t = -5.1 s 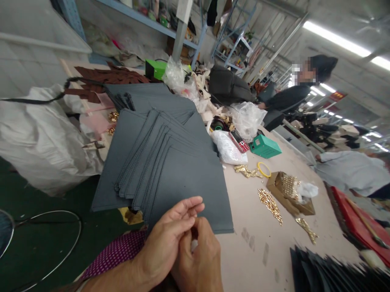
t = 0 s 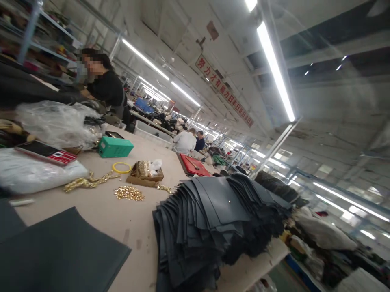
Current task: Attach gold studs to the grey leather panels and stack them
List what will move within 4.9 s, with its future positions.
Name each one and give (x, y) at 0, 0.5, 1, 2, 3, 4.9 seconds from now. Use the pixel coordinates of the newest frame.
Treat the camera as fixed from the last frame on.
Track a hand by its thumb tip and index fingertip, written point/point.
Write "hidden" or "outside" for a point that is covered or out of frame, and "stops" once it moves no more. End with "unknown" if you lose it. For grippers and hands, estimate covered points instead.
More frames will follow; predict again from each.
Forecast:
grey leather panel: hidden (183, 188) (212, 205) hidden hidden hidden
grey leather panel: outside outside outside outside hidden (32, 285)

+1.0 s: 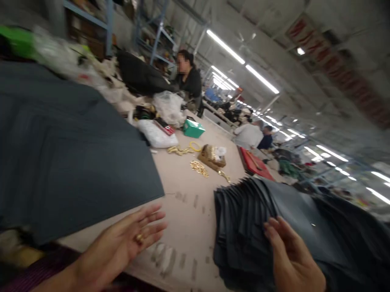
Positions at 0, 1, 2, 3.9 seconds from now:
grey leather panel: (94, 185) (94, 185) (82, 223) (155, 198)
left hand: (144, 210)/(160, 209) (58, 242)/(75, 224) (52, 229)/(72, 230) (121, 234)/(132, 217)

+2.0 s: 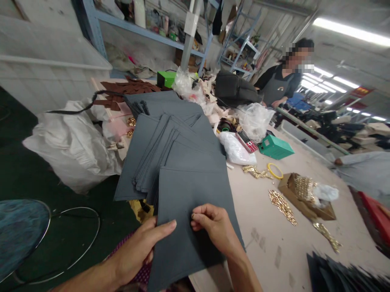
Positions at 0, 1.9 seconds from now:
grey leather panel: (190, 223) (238, 225)
left hand: (179, 221)/(182, 223) (203, 243)/(213, 230)

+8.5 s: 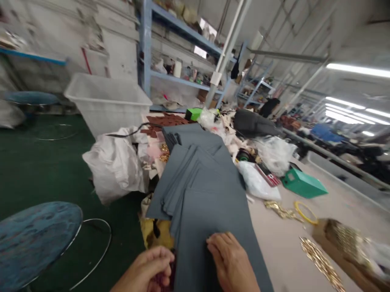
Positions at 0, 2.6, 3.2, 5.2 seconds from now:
grey leather panel: (214, 235) hidden outside outside
right hand: (214, 243)/(207, 249) (334, 283)/(337, 287) (301, 266)/(294, 264) outside/(315, 291)

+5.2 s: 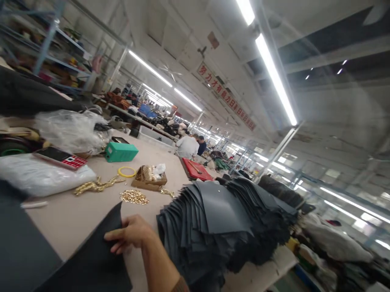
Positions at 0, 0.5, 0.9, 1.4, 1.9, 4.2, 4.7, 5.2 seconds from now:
grey leather panel: (94, 261) (214, 174) (217, 201) (217, 201) (217, 201) (217, 201) (217, 201) hidden
right hand: (95, 241)/(107, 233) (234, 189)/(230, 184) (234, 230)/(233, 218) outside outside (135, 209)/(139, 208) (135, 208)/(140, 206) (123, 202)/(123, 207)

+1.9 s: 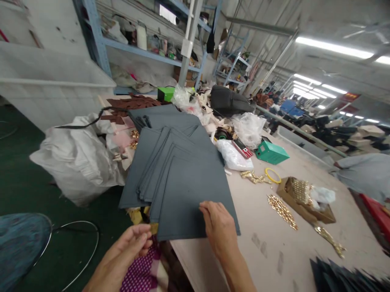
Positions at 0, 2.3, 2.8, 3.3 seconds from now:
right hand: (203, 210)/(199, 211) (287, 222)/(290, 225) (287, 221)/(292, 223) (290, 212)/(285, 215)

